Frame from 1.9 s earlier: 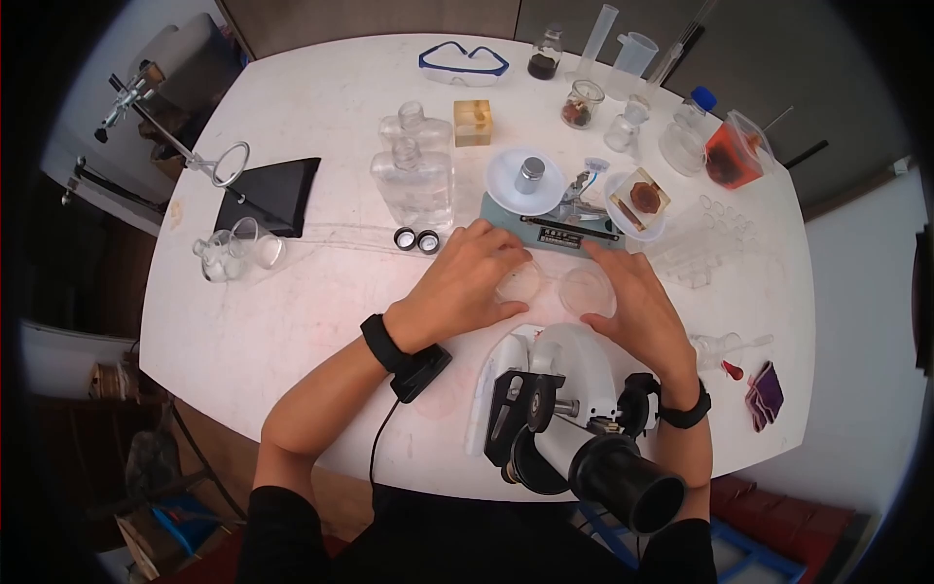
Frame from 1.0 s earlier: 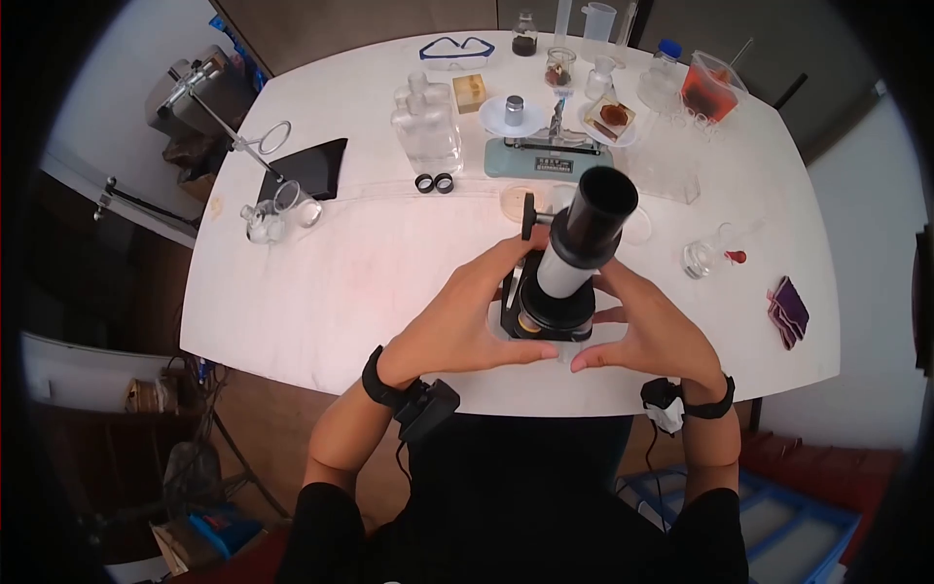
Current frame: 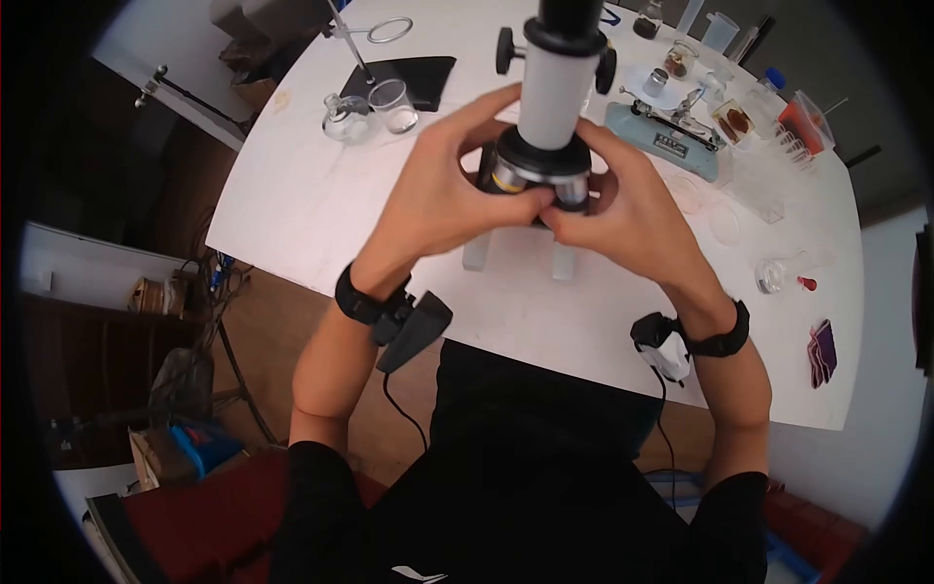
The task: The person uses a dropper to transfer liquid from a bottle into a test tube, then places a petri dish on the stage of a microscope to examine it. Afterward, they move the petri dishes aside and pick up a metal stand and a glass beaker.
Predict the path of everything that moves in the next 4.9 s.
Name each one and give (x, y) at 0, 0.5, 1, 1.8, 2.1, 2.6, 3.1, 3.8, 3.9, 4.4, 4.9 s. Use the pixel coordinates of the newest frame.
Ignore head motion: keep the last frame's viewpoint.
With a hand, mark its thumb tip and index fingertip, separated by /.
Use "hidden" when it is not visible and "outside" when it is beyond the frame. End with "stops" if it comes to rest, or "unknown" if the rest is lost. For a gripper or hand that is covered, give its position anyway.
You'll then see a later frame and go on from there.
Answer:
white and black microscope: (537, 158) (480, 51) stops
metal ring stand with clamp and black base: (358, 55) (358, 55) (358, 55) (358, 55) (358, 55) (344, 34) (204, 24) (545, 144) (614, 163) (635, 191) (596, 196)
left hand: (541, 196)/(530, 92) (487, 65)/(470, 12) (484, 51)/(471, 7) (356, 37)/(352, 24) (347, 18)/(330, 12) outside/(335, 10) outside/(180, 1) (542, 79)/(542, 110) (604, 102)/(598, 132) (679, 171)/(663, 185) (602, 255)/(604, 188)
right hand: (553, 207)/(541, 122) (485, 76)/(473, 31) (481, 61)/(471, 21) (630, 126)/(623, 49) (741, 189)/(746, 118) (751, 262)/(760, 199) (745, 272)/(757, 210) (712, 288)/(706, 231) (711, 292)/(708, 234) (686, 323)/(699, 222) (670, 322)/(695, 211)

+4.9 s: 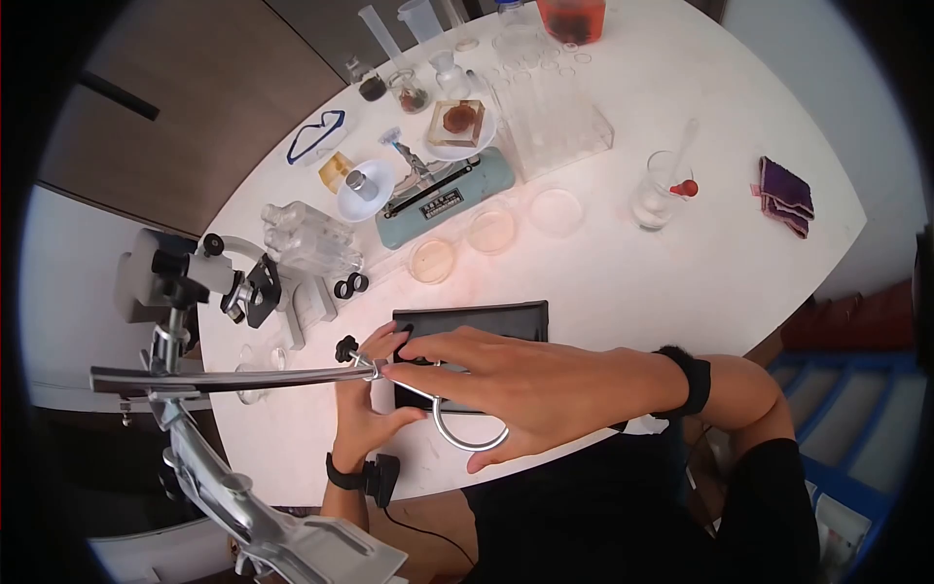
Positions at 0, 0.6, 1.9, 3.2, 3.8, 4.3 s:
metal ring stand with clamp and black base: (372, 372) (335, 366) (447, 322) (456, 319) (414, 327) (414, 327)
glass alcohol lamp: (251, 377) (251, 377) (251, 377) (251, 377) (240, 406) (402, 441)
left hand: (421, 406)/(388, 341) (451, 366)/(452, 330) (455, 390)/(462, 365) (237, 398)/(197, 397) (260, 403)/(212, 399) (411, 474)/(368, 399)
right hand: (481, 458)/(395, 370) (487, 420)/(408, 344) (494, 420)/(417, 359) (522, 421)/(462, 271) (500, 334)/(456, 265) (573, 348)/(524, 261)

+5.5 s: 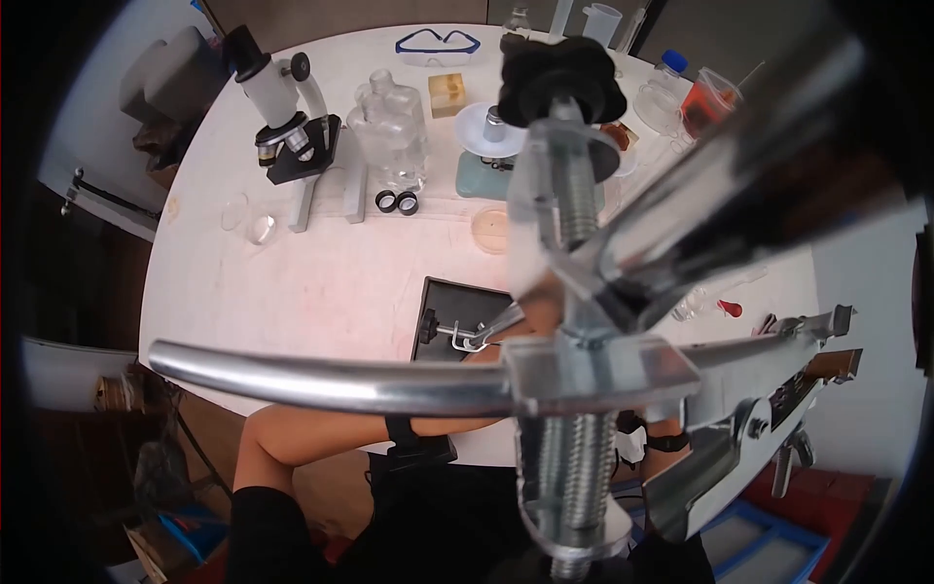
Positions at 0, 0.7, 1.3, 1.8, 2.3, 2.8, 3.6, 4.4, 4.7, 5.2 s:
clear glass beaker: (250, 223) (250, 223) (245, 229) (299, 238) (554, 242) (618, 256) (617, 323) (635, 326) stops
left hand: (552, 399)/(566, 326) (248, 247)/(248, 227) (264, 229)/(236, 212) (331, 264)/(295, 197) (529, 286)/(553, 189) (567, 303)/(603, 180) (476, 384)/(512, 337) (522, 409)/(536, 314) (510, 385)/(513, 318) (491, 374)/(525, 325)
right hand: (558, 429)/(550, 370) (690, 298)/(674, 251) (552, 357)/(532, 286) (593, 387)/(599, 290) (578, 332)/(601, 179) (577, 338)/(616, 176) (623, 396)/(637, 268) (635, 438)/(617, 282) (631, 417)/(621, 296) (615, 411)/(620, 294)

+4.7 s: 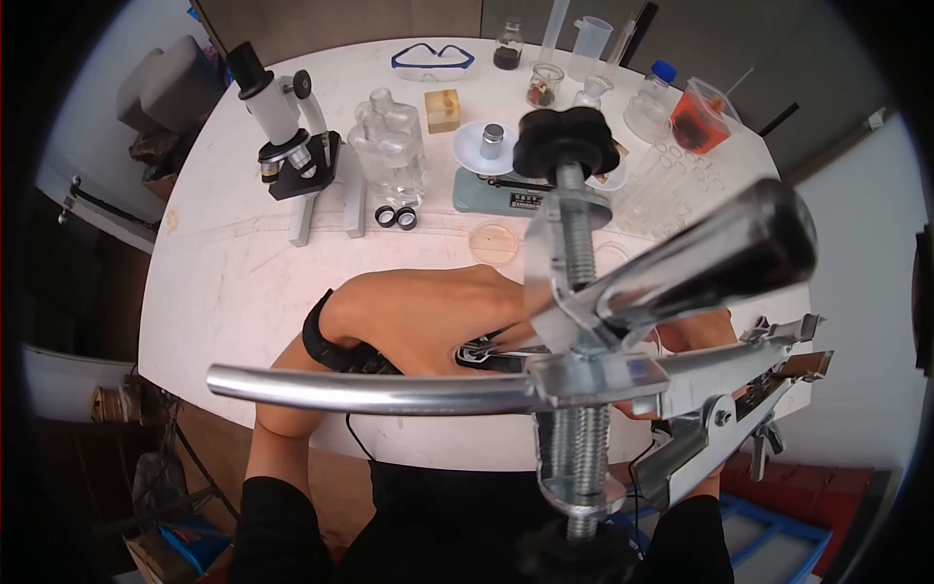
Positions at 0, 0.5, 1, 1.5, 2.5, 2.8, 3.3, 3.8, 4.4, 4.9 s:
metal ring stand with clamp and black base: (562, 318) (562, 318) (562, 318) (562, 318) (539, 330) (541, 300) (529, 298) (528, 297) (531, 293) (550, 313)
clear glass beaker: (625, 336) (626, 338) (639, 353) (629, 376) stops
left hand: (513, 392)/(513, 329) (494, 382)/(524, 336) (488, 408)/(497, 360) (438, 384)/(520, 238) (437, 559)/(517, 49) (558, 483)/(488, 31) (552, 491)/(492, 47) (562, 507)/(485, 38) (339, 167)/(493, 44) (561, 499)/(538, 66)
right hand: (626, 418)/(614, 306) (611, 413)/(613, 306) (612, 398)/(620, 315) (745, 225)/(760, 182) (706, 188)/(713, 176) (697, 188)/(703, 179) (707, 180)/(718, 180) (689, 195)/(704, 184) (701, 173)/(706, 150) (673, 172)/(679, 151)

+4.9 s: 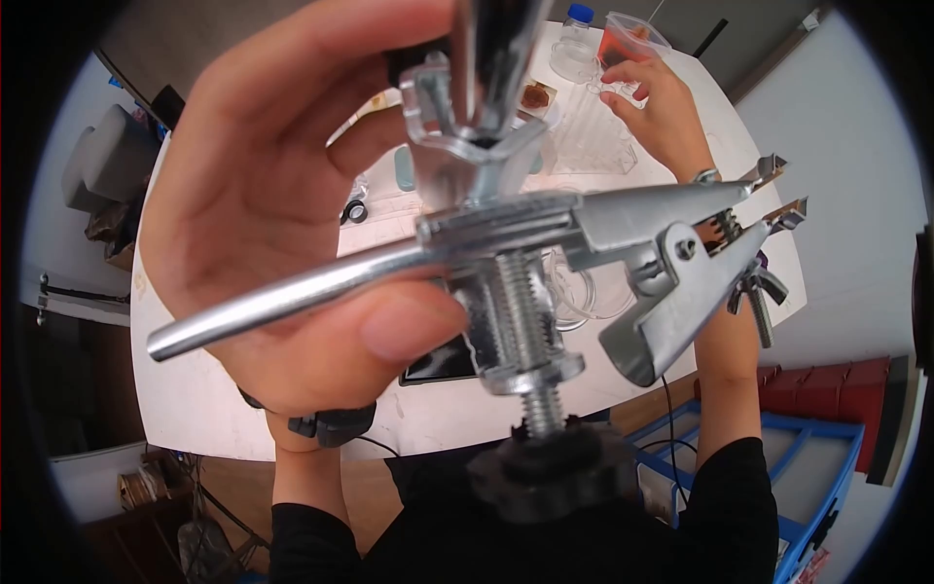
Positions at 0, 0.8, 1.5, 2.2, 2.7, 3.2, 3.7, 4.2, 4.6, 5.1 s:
metal ring stand with clamp and black base: (474, 197) (462, 192) (385, 215) (163, 289) (163, 238) (149, 161) (149, 161) (161, 84) (198, 81) (210, 87)
glass test tube: hidden hidden hidden hidden (863, 102) hidden hidden (840, 69) hidden hidden
left hand: (515, 361)/outside (560, 333)/outside (301, 432)/(323, 33) (162, 437)/(122, 141) (159, 444)/(159, 119) (217, 509)/outside (307, 408)/(482, 145) (85, 404)/(412, 203) (136, 387)/(450, 218) (159, 335)/(440, 184)
right hand: (607, 97)/(608, 76) (604, 97)/(612, 80) (640, 61)/(641, 32) unknown

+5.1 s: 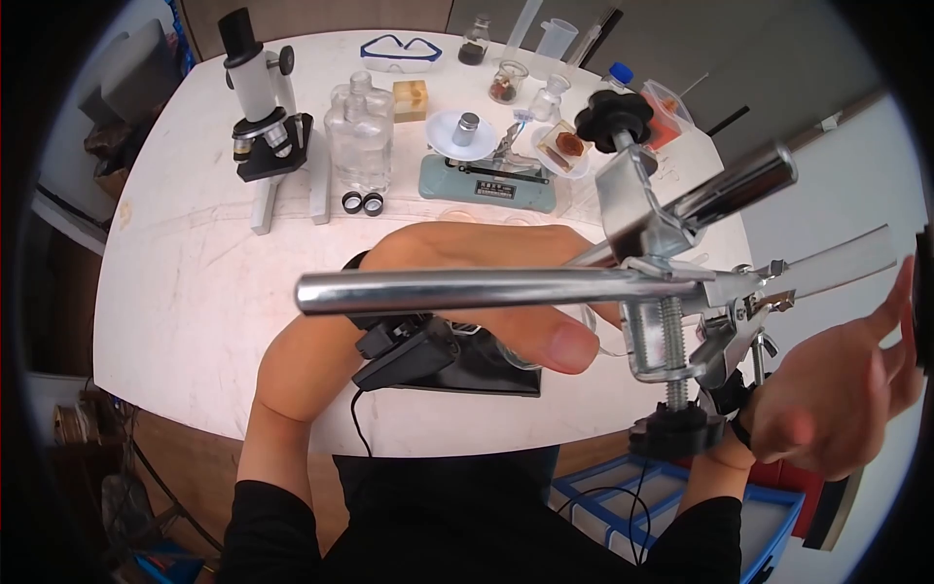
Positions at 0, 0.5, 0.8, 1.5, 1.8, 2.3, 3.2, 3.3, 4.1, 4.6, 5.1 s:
left hand: (618, 376)/(628, 304) (592, 378)/(594, 325) (604, 388)/(614, 327) (609, 425)/(633, 332) (648, 402)/(652, 330) (626, 396)/(639, 328) (564, 371)/(632, 352) (557, 409)/(644, 342) (570, 376)/(642, 334) (616, 368)/(640, 339) (592, 441)/(638, 345)
right hand: (760, 441)/(843, 372) (787, 325)/(761, 361) (776, 314)/(763, 353) (752, 331)/(757, 349) (725, 314)/(757, 348) (750, 358)/(766, 360) (733, 334)/(756, 356) (736, 329)/(756, 356) (736, 328)/(755, 356) (720, 336)/(752, 356) (756, 383)/(777, 349)

